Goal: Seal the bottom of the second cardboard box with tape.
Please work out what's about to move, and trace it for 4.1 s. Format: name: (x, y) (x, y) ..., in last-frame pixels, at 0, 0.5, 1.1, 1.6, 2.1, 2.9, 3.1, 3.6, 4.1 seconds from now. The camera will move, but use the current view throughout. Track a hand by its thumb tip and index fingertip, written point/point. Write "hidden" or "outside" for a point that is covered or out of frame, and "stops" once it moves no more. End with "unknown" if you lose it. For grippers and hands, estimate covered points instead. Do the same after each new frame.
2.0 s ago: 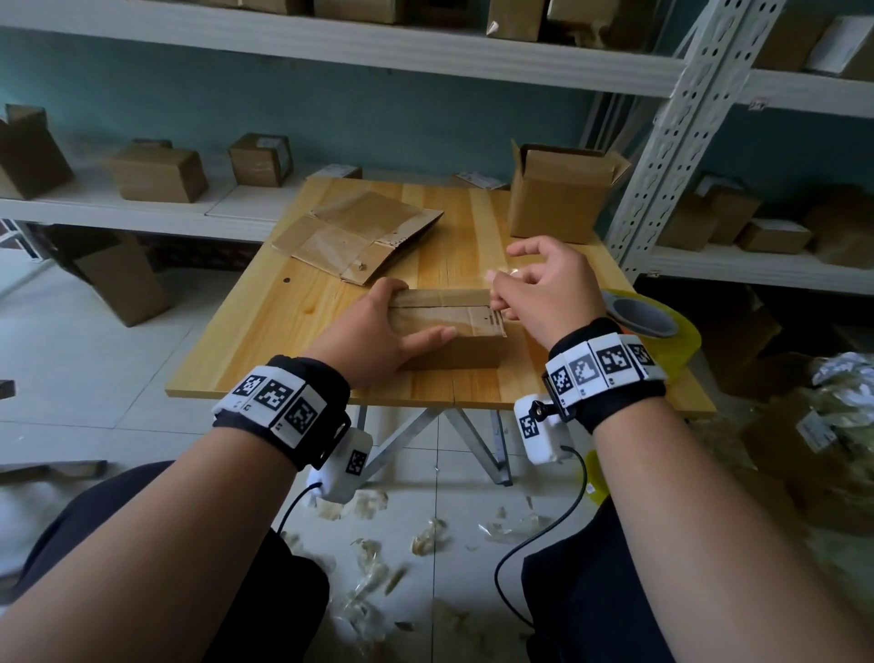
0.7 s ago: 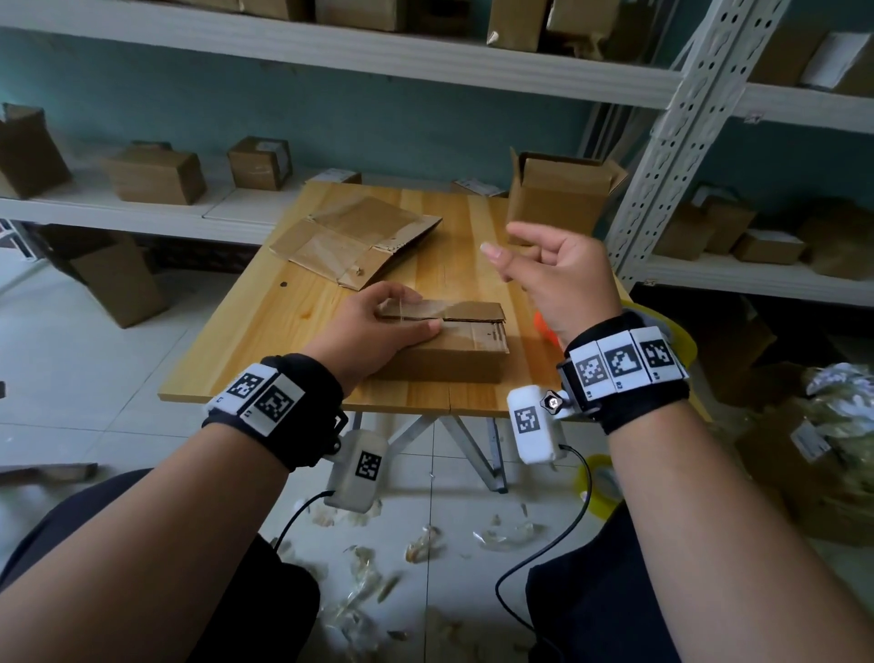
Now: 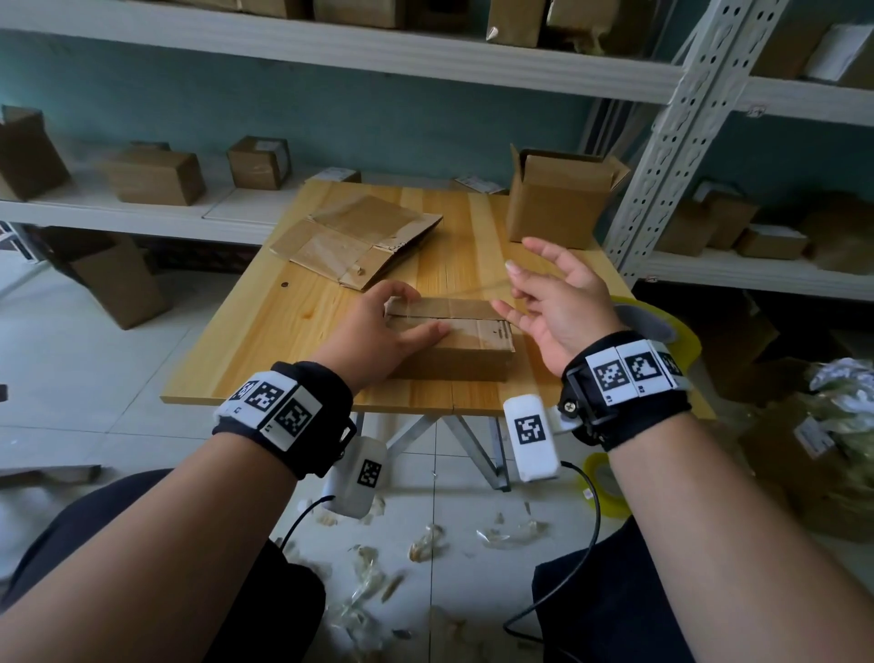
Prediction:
left hand: (448, 315)/(422, 296) (424, 269)/(427, 298) (376, 264)/(414, 289) (381, 276)/(400, 292) (390, 278)/(396, 283) (394, 274)/(376, 278) (396, 274)/(372, 281) (394, 282)/(397, 308) (407, 281)/(387, 302)
right hand: (505, 273)/(519, 244) (512, 285)/(522, 259) (507, 293)/(518, 272) (507, 294)/(517, 274) (508, 286)/(519, 267) (510, 275)/(522, 262) (509, 279)/(520, 266) (508, 285)/(521, 272) (503, 285)/(509, 274)

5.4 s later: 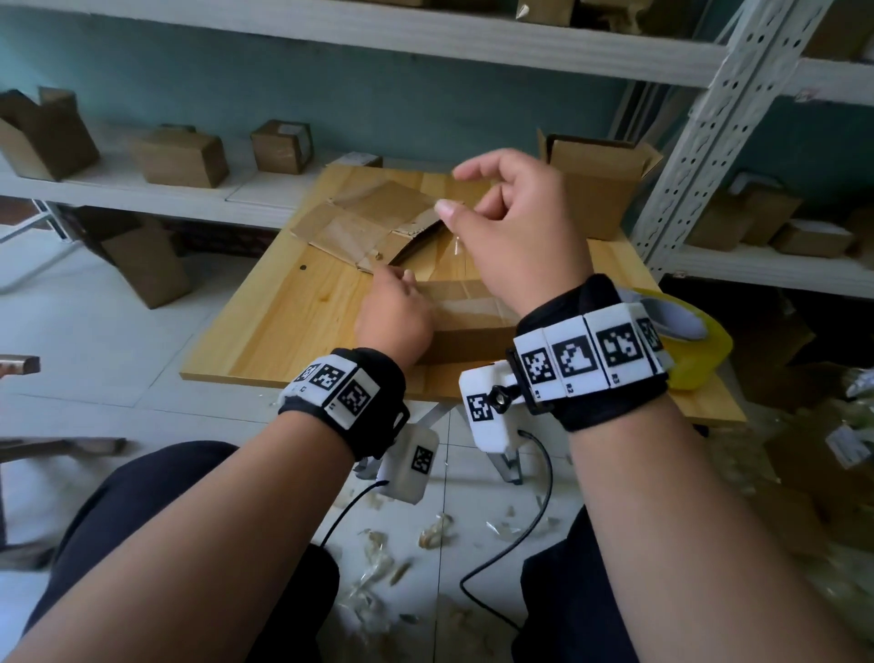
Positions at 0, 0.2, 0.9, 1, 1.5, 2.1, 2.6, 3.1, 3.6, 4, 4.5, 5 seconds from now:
strip of clear tape: (448, 253) (412, 239) (475, 291) (478, 287) (455, 246) (473, 267) (475, 294) (475, 301) stops
left hand: (408, 267)/(407, 274) (423, 265)/(415, 281) (408, 265)/(406, 276) (407, 264)/(406, 277) (409, 271)/(387, 268) (404, 267)/(389, 274) (406, 273)/(383, 270) (422, 264)/(412, 303) (433, 267)/(410, 300) (454, 264)/(402, 287) (445, 264)/(402, 289) (423, 276)/(402, 278)
right hand: (445, 195)/(454, 173) (404, 189)/(413, 171) (527, 262)/(548, 296) (527, 256)/(547, 294) (475, 192)/(492, 223) (520, 222)/(537, 252) (528, 259)/(540, 289) (530, 268)/(537, 291) (527, 266)/(533, 287) (524, 265)/(533, 286) (522, 262)/(525, 293) (402, 221)/(424, 241)

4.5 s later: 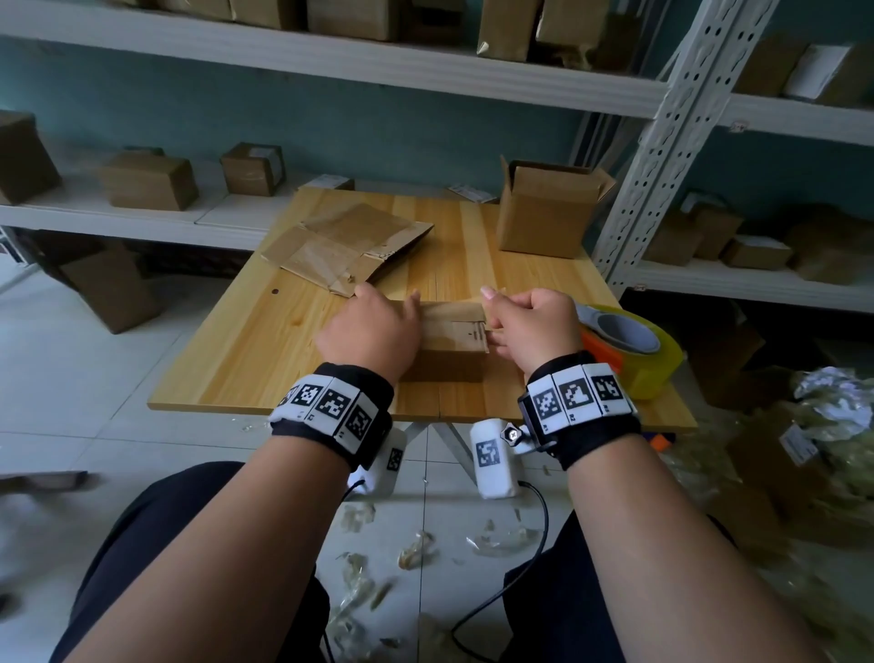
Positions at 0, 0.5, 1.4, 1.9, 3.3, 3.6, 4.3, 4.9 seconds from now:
small brown cardboard box: (434, 340) (436, 341) (438, 343) (434, 343) (428, 337) (413, 333) (450, 340) (448, 341)
strip of clear tape: (449, 320) (450, 322) (452, 327) (438, 328) (412, 280) (374, 282) (454, 315) (452, 318)
left hand: (414, 287)/(374, 311) (393, 300)/(374, 301) (421, 288)/(391, 308) (382, 285)/(388, 288) (392, 300)/(390, 314) (393, 336)/(385, 310) (389, 292)/(388, 308) (390, 287)/(391, 311)
right hand: (487, 284)/(491, 314) (370, 249)/(392, 268) (497, 304)/(509, 317) (497, 303)/(511, 314) (406, 223)/(425, 249) (350, 224)/(376, 249) (503, 277)/(517, 302) (507, 303)/(518, 323)

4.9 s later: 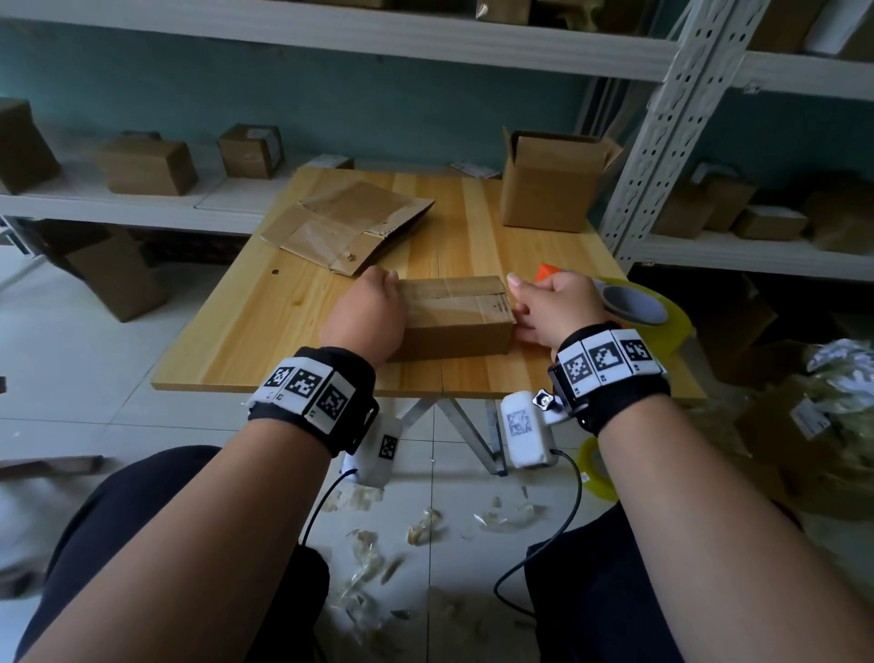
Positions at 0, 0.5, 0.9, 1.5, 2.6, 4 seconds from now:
small brown cardboard box: (451, 317) (444, 316) (447, 318) (444, 319) (431, 322) (434, 321)
strip of clear tape: (453, 294) (448, 297) (458, 298) (457, 300) (440, 303) (437, 300)
left hand: (389, 263)/(392, 288) (395, 246)/(387, 306) (425, 265)/(392, 313) (423, 266)/(388, 305) (410, 266)/(399, 288) (359, 275)/(351, 244)
right hand: (510, 277)/(521, 297) (508, 280)/(515, 296) (510, 276)/(514, 293) (507, 277)/(513, 295) (480, 278)/(489, 300) (494, 270)/(505, 295)

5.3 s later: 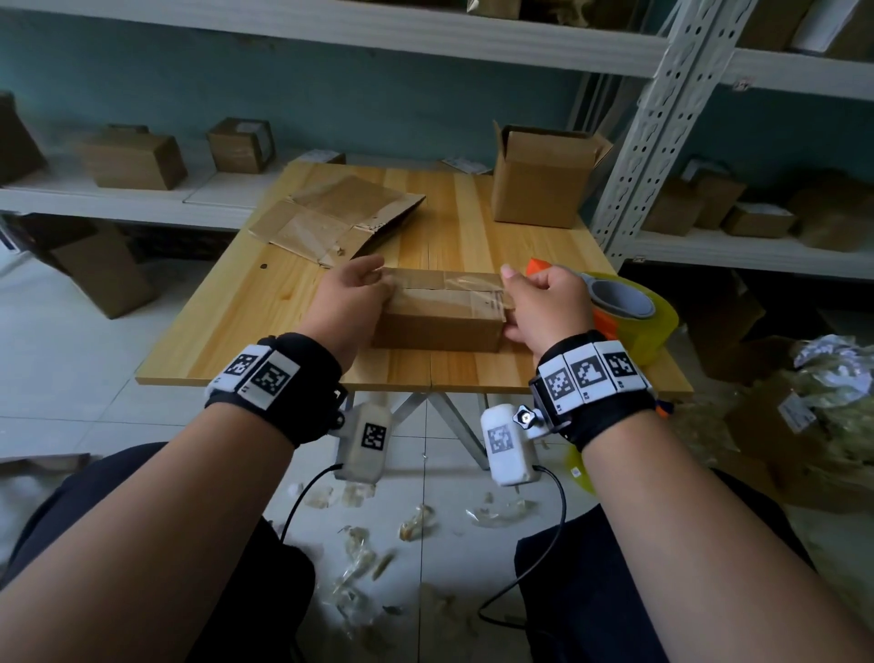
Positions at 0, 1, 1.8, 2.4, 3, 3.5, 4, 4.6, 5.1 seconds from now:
small brown cardboard box: (440, 310) (427, 315) (425, 313) (425, 314) (425, 311) (443, 283) (447, 273) (444, 280) (441, 271)
strip of clear tape: (444, 290) (438, 297) (433, 298) (433, 297) (427, 293) (441, 268) (444, 261) stops
left hand: (394, 275)/(388, 258) (406, 268)/(370, 274) (405, 268)/(370, 267) (403, 264)/(355, 260) (440, 343)/(378, 267) (462, 324)/(391, 245) (469, 319)/(394, 241) (463, 319)/(396, 240) (453, 312)/(386, 245)
right hand: (509, 262)/(515, 285) (486, 274)/(496, 296) (477, 288)/(489, 304) (475, 285)/(483, 306) (475, 277)/(490, 290) (501, 255)/(484, 262) (503, 243)/(482, 264) (502, 255)/(486, 256) (504, 218)/(489, 237)

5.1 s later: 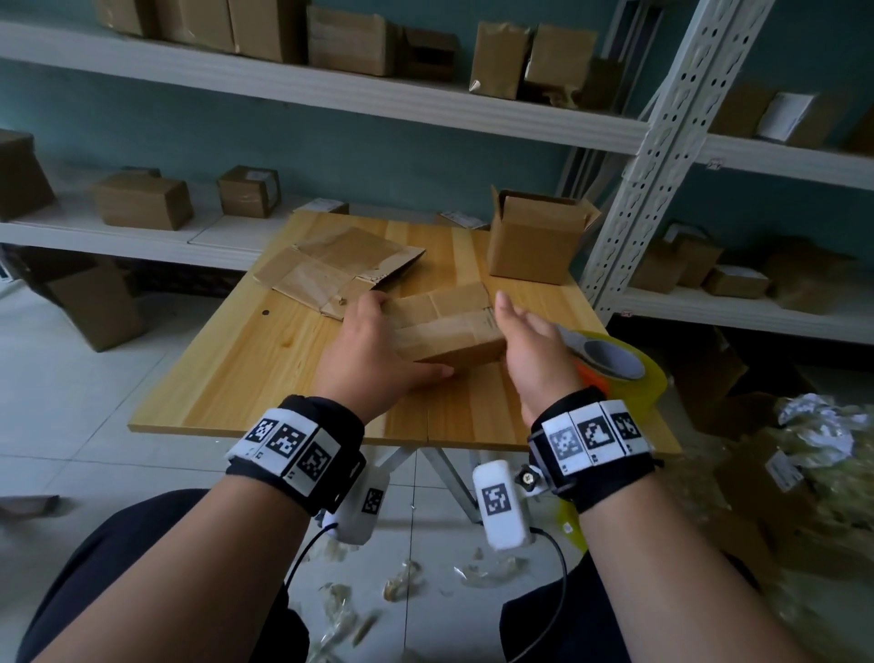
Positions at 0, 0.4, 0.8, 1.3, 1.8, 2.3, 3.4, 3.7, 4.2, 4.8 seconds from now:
small brown cardboard box: (441, 328) (436, 352) (426, 360) (433, 329) (433, 318) (433, 319) (437, 328) (431, 329) (445, 320) (447, 316)
strip of clear tape: (440, 319) (434, 339) (426, 341) (439, 317) (435, 310) (435, 308) (436, 318) (432, 322) (445, 309) (448, 305)
left hand: (451, 368)/(388, 300) (448, 386)/(393, 313) (446, 339)/(344, 305) (400, 282)/(361, 279) (374, 255)/(395, 304) (424, 281)/(414, 287) (397, 269)/(388, 292) (407, 268)/(391, 291) (397, 272)/(411, 288) (383, 256)/(423, 279)
right hand: (503, 283)/(488, 297) (478, 308)/(481, 335) (457, 325)/(462, 351) (484, 310)/(482, 317) (492, 276)/(489, 279) (462, 282)/(473, 284) (420, 315)/(481, 295) (418, 313)/(483, 299) (441, 293)/(485, 294) (505, 266)/(524, 261)

